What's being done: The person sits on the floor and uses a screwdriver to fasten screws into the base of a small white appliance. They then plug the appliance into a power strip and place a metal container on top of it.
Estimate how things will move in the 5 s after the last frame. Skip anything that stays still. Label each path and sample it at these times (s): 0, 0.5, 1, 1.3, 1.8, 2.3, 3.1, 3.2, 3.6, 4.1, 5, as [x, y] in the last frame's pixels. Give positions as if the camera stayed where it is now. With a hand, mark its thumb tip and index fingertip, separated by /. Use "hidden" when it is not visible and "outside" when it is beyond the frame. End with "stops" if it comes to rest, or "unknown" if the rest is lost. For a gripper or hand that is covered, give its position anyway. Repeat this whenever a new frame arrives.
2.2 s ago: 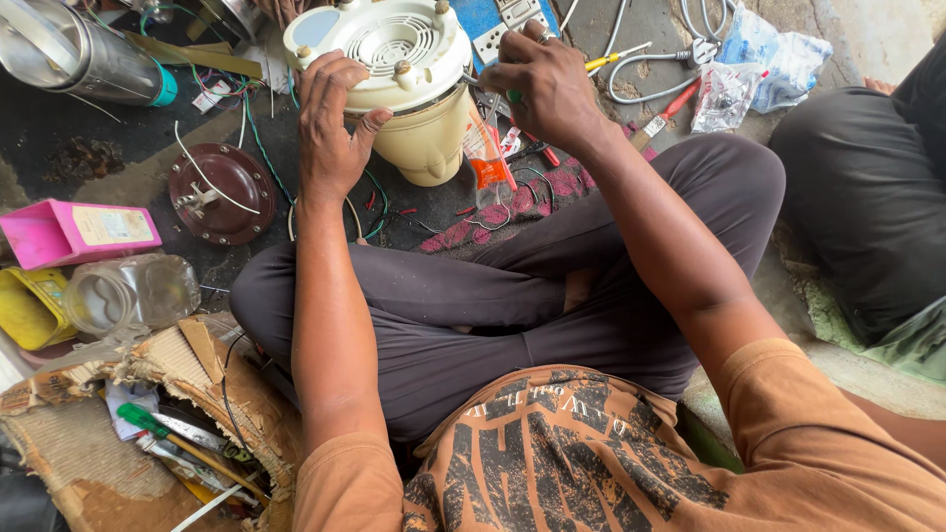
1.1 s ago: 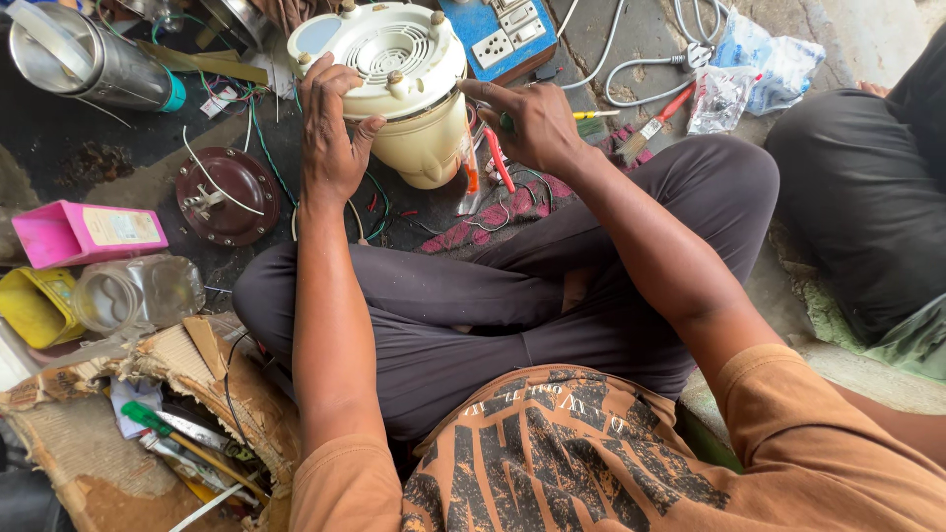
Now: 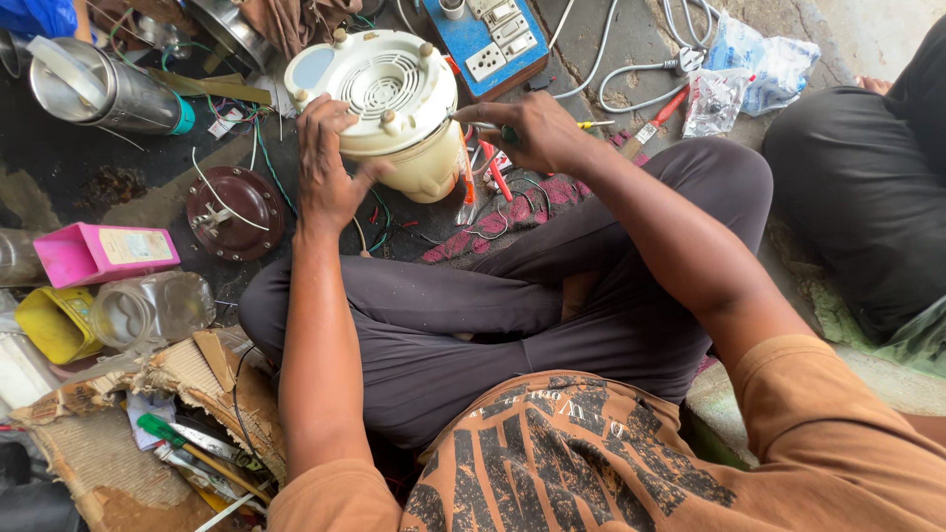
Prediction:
white mixer grinder base: [384, 103] [388, 141] [390, 152] [380, 148] [373, 153] [346, 163] [349, 171] [346, 167] [355, 165] [339, 176] [370, 172]
green-handled screwdriver: [506, 133] [512, 151] [534, 144] [513, 135] [442, 184] [336, 172] [363, 205] [362, 226] [364, 221] [367, 216] [374, 209]
left hand: [394, 159]/[351, 116] [458, 204]/[412, 187] [454, 216]/[424, 196] [461, 209]/[433, 184] [422, 232]/[396, 186] [413, 229]/[391, 197] [425, 235]/[396, 201] [431, 237]/[394, 200] [418, 208]/[403, 203] [300, 137]/[298, 119] [378, 134]/[340, 116]
right hand: [483, 134]/[460, 116] [502, 148]/[487, 141] [519, 149]/[511, 139] [500, 133]/[491, 117] [440, 165]/[449, 171] [339, 186]/[316, 143] [383, 218]/[343, 181] [380, 233]/[323, 210] [355, 237]/[296, 199] [362, 220]/[317, 192] [382, 217]/[333, 174]

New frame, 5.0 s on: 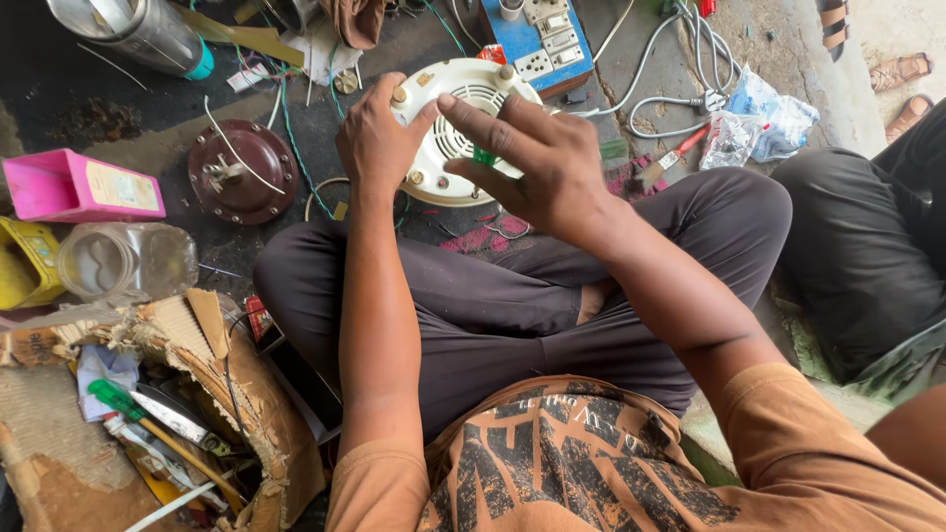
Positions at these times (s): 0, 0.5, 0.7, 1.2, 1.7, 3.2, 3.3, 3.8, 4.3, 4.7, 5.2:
green-handled screwdriver: [482, 160] [484, 169] [485, 171] [475, 183] hidden [617, 199] stops
grey power plug with cord: [712, 100] [712, 100] [712, 100] [712, 100] [712, 100] [712, 100] [709, 104] [620, 40] [538, 63] stops
left hand: [440, 105]/[402, 80] [344, 80]/[366, 82] [337, 157]/[367, 140] [365, 165]/[382, 132] [369, 163]/[388, 131] [363, 158]/[389, 127] [361, 161]/[387, 127] [370, 162]/[392, 131] [370, 165]/[388, 136] [370, 166]/[385, 138] [365, 167]/[382, 144]
right hand: [471, 175]/[453, 113] [473, 190]/[443, 120] [477, 184]/[444, 114] [461, 181]/[450, 118] [470, 183]/[444, 132] [697, 124]/[696, 78] [692, 123]/[694, 86] [596, 46]/[597, 13] [538, 69]/[528, 49] [535, 69]/[519, 59] [604, 48]/[590, 35]

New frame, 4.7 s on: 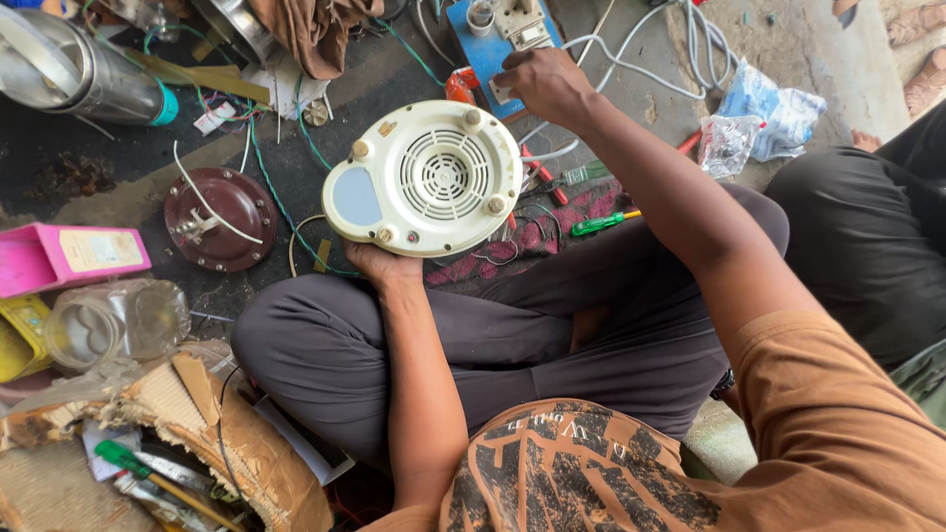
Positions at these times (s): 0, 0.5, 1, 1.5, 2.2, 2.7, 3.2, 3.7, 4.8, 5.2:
white mixer grinder base: [426, 177] [426, 179] [426, 179] [426, 178] [428, 181] [431, 180] [429, 180] [451, 210] [436, 180] [436, 179]
green-handled screwdriver: [605, 222] [605, 222] [605, 222] [605, 222] [605, 222] [572, 164] [489, 226] [529, 117] [390, 56] [376, 61]
grey power plug with cord: [506, 86] [511, 80] [511, 80] [504, 89] [575, 93] stops
left hand: [345, 213]/[358, 182] [341, 212]/[357, 185] [343, 208]/[356, 184] [292, 229]/[313, 193] [343, 151]/[338, 132] [400, 126]/[375, 103] [419, 125]/[392, 108] [470, 179]/[436, 134] [438, 136]/[403, 104] [437, 132]/[402, 103]
right hand: [510, 90]/[493, 81] [583, 61]/[568, 47] [565, 83]/[547, 55] [516, 101]/[487, 76] [598, 205]/[603, 176] [574, 180]/[558, 155] [492, 246]/[503, 189] [551, 131]/[579, 68] [377, 44]/[392, 24] [371, 61]/[373, 28]

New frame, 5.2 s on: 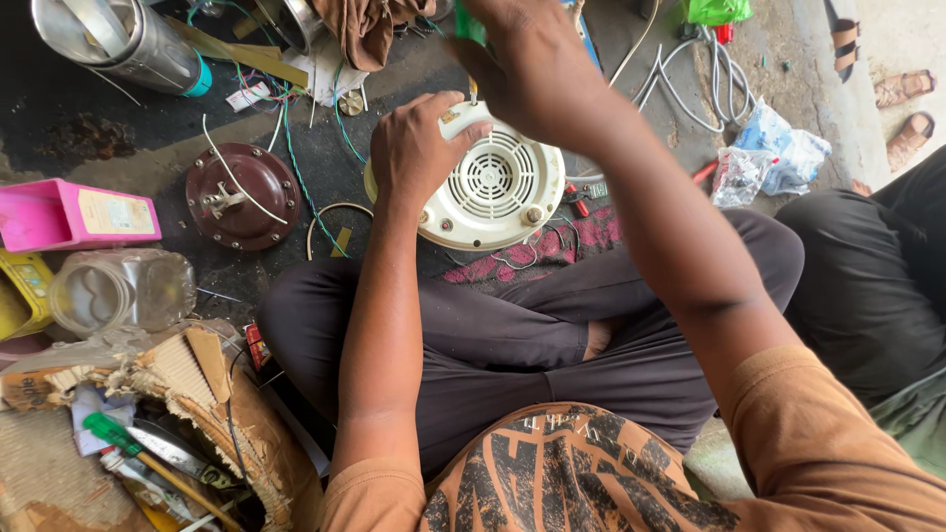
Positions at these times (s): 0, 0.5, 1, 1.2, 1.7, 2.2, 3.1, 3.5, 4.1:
white mixer grinder base: [476, 176] [475, 176] [474, 175] [474, 175] [471, 176] [462, 180] [471, 194] stops
green-handled screwdriver: [471, 44] [478, 36] [477, 37] [481, 42] [478, 26] [378, 104] [339, 132] [347, 120] [346, 128]
left hand: [491, 128]/[458, 96] [492, 128]/[458, 94] [491, 128]/[459, 95] [493, 129]/[459, 95] [482, 130]/[453, 98] [385, 159]/[383, 132] [421, 219]/[402, 178] [421, 221]/[404, 161] [420, 219]/[406, 153]
right hand: [458, 46]/[467, 13] [464, 30]/[474, 12] [472, 32]/outside [466, 25]/outside [461, 26]/outside [379, 94]/[356, 23] [368, 140]/[324, 70] [355, 118]/[315, 41] [358, 138]/[319, 58]

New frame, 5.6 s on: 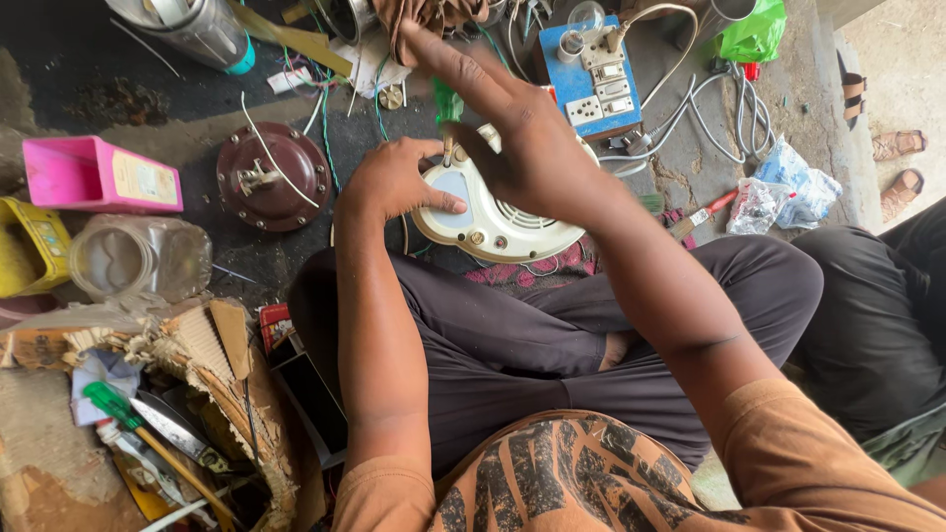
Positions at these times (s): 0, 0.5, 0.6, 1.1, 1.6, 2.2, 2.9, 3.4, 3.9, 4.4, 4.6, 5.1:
white mixer grinder base: [503, 199] [502, 200] [504, 203] [503, 205] [502, 200] [503, 188] [508, 184] [511, 178] [512, 181] [512, 183] [513, 190] [525, 200]
green-handled screwdriver: [448, 115] [450, 107] [446, 112] [445, 105] [453, 107] [488, 209] [464, 221] [467, 222] [472, 225] [599, 178] [654, 158] [725, 112]
left hand: [460, 215]/[449, 158] [459, 213]/[450, 157] [460, 213]/[449, 158] [459, 215]/[445, 158] [460, 214]/[448, 154] [461, 217]/[446, 150] [451, 212]/[449, 156] [449, 208]/[450, 157] [450, 211]/[446, 152] [473, 193]/[449, 141] [525, 181]/[488, 114] [558, 183]/[533, 126]
right hand: [438, 129]/[426, 41] [432, 116]/[417, 26] [439, 123]/[411, 43] [429, 111]/[416, 26] [436, 110]/[427, 32] [481, 224]/[476, 154] [458, 224]/[431, 164] [448, 246]/[429, 182] [463, 245]/[456, 171] [461, 248]/[456, 193] [627, 166]/[674, 121] [716, 116]/[803, 51]

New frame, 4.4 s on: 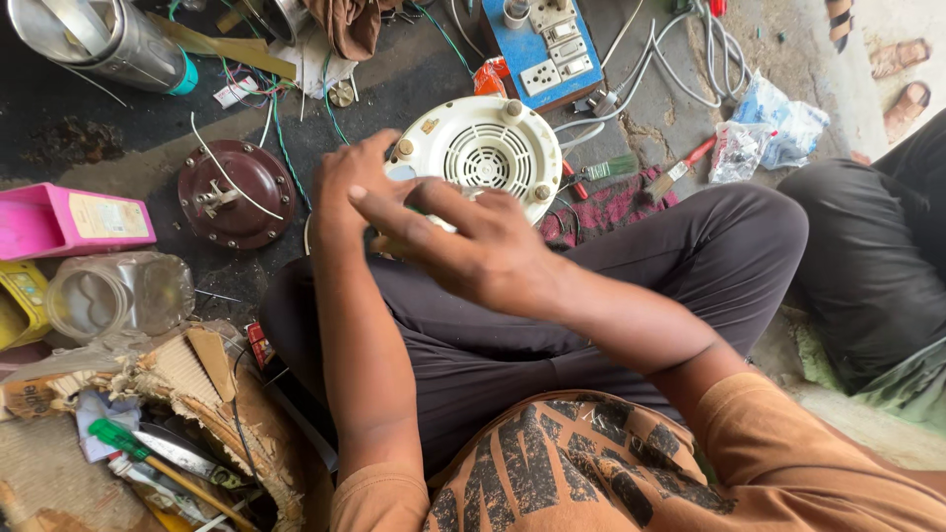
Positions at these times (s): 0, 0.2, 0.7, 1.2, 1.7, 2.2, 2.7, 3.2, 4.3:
white mixer grinder base: [470, 166] [469, 173] [481, 182] [487, 190] [478, 173] stops
green-handled screwdriver: [528, 155] [581, 126] [651, 64] [627, 85] [571, 43] [578, 50] [569, 61] [572, 52] [590, 47]
left hand: [431, 182]/[399, 131] [479, 162]/[432, 98] [512, 159]/[478, 104] [520, 169]/[482, 115] [512, 142]/[471, 94] stops
right hand: [403, 245]/[377, 194] [558, 137]/[592, 84] [647, 69]/outside [612, 99]/[666, 22] [555, 66]/outside [582, 70]/outside [549, 81]/outside [558, 66]/outside [561, 53]/outside

